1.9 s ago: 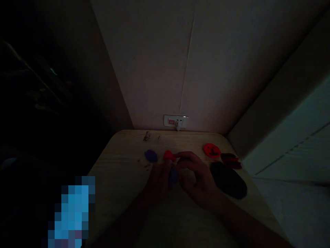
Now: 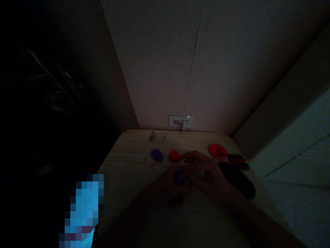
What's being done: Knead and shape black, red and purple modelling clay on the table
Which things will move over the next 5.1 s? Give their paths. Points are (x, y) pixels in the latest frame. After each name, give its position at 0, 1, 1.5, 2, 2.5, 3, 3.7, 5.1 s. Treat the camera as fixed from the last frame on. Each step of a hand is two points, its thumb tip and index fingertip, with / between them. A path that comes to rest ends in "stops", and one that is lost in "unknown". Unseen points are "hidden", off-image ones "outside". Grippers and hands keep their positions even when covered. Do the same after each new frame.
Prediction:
purple clay in clear plastic wrapper: (180, 177) (179, 169) (178, 167) (181, 162) (181, 166) (181, 159) (181, 159) (184, 165)
left hand: (191, 192)/(194, 186) (185, 174)/(184, 164) (184, 166)/(185, 165) (187, 169)/(188, 160) (183, 160)/(189, 158) (186, 162)/(185, 156) (188, 163)/(183, 153) (179, 162)/(176, 164)
right hand: (184, 174)/(178, 170) (182, 172)/(183, 176) (186, 164)/(186, 167) (183, 168)/(185, 166) (187, 169)/(187, 164) (185, 167)/(187, 166) (189, 161)/(190, 163) (194, 162)/(188, 160)

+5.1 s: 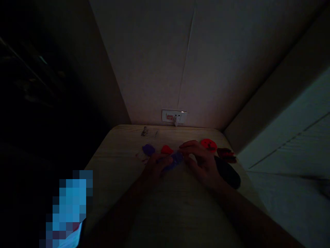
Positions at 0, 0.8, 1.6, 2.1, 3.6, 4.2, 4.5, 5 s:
purple clay in clear plastic wrapper: (175, 159) (169, 158) (174, 149) (174, 149) (171, 154) (170, 157) (170, 164) (171, 162)
left hand: (171, 157)/(168, 159) (160, 145)/(166, 157) (164, 147)/(167, 156) (166, 150)/(164, 150) (163, 145)/(169, 149) (161, 146)/(173, 147) (166, 148)/(177, 150) (165, 148)/(176, 149)
right hand: (185, 157)/(179, 155) (181, 159)/(173, 154) (184, 146)/(181, 148) (182, 147)/(181, 148) unknown

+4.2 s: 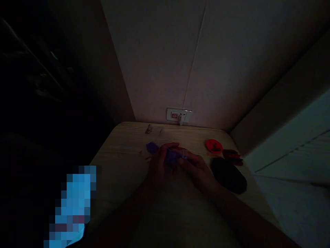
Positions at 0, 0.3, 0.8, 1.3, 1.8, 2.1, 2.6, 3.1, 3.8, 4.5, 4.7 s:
purple clay in clear plastic wrapper: (174, 156) (174, 164) (175, 161) (170, 163) (172, 162) (175, 154) (181, 157) (177, 154) stops
left hand: (166, 145)/(178, 146) (171, 147)/(182, 149) (170, 147)/(180, 148) (162, 144)/(176, 148) (164, 144)/(179, 149) (169, 146)/(177, 144) (189, 165)/(181, 150) (181, 153)/(170, 150) (170, 144)/(169, 147) stops
right hand: (178, 160)/(171, 153) (178, 158)/(173, 156) (179, 159)/(173, 153) (177, 163)/(168, 154) (176, 165)/(169, 156) (180, 157)/(174, 149) (190, 152)/(183, 153) (181, 157)/(172, 154) (181, 161)/(176, 154) (179, 161)/(175, 155) (178, 163)/(175, 160)

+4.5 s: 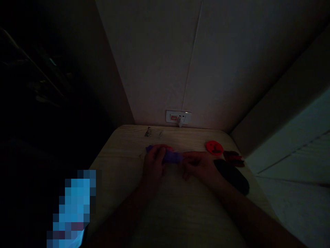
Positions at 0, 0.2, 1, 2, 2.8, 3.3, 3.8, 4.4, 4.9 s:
purple clay in clear plastic wrapper: (173, 157) (174, 158) (174, 164) (178, 150) (178, 149) (176, 148) (175, 149) stops
left hand: (167, 147)/(167, 148) (168, 149)/(170, 149) (181, 169)/(179, 155) (172, 151)/(167, 150) (169, 149)/(168, 156) (166, 145)/(164, 154) (166, 146)/(166, 153) (167, 147)/(166, 155) (164, 148)/(164, 154)
right hand: (179, 164)/(175, 158) (177, 166)/(175, 162) (179, 164)/(179, 165) (184, 152)/(183, 155) (185, 152)/(184, 155) (184, 152)/(183, 155) (180, 156)/(177, 155) (184, 153)/(182, 157) (183, 153)/(184, 161)

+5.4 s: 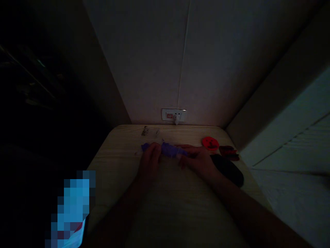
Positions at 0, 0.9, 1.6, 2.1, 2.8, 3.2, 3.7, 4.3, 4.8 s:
purple clay in clear plastic wrapper: (170, 149) (170, 152) (168, 149) (170, 149) (171, 150) (170, 152) (171, 150) (170, 155) (171, 157)
left hand: (161, 144)/(161, 154) (161, 146)/(160, 157) (158, 147)/(159, 153) (162, 144)/(162, 146) (164, 145)/(163, 146) (165, 145)/(166, 146) (164, 145)/(164, 143) (162, 144)/(162, 146) (163, 150)/(163, 154)
right hand: (177, 156)/(179, 162) (175, 157)/(171, 160) (175, 157)/(171, 151) (177, 157)/(173, 150) (178, 156)/(174, 156) (178, 160)/(169, 151) (178, 155)/(173, 154) stops

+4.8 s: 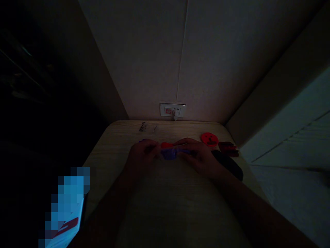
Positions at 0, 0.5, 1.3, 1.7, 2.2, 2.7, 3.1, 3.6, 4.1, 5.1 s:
purple clay in clear plastic wrapper: (170, 153) (167, 151) (172, 142) (168, 148) (171, 143) (168, 144) (170, 146) (175, 151) (167, 147) (167, 148)
left hand: (162, 146)/(161, 150) (161, 139)/(159, 143) (162, 141)/(161, 146) (161, 142)/(161, 153) (169, 145)/(167, 148) (171, 146)/(169, 148) (166, 145)/(156, 131) (166, 149)/(167, 151) (157, 139)/(157, 141) (157, 136)/(158, 140)
right hand: (179, 154)/(173, 151) (175, 155)/(171, 157) (178, 147)/(176, 151) (172, 155)/(173, 159) (178, 146)/(176, 151) (173, 150)/(171, 154) (177, 148)/(175, 152) (179, 147)/(181, 151) (178, 146)/(183, 148) (176, 152)/(175, 149)

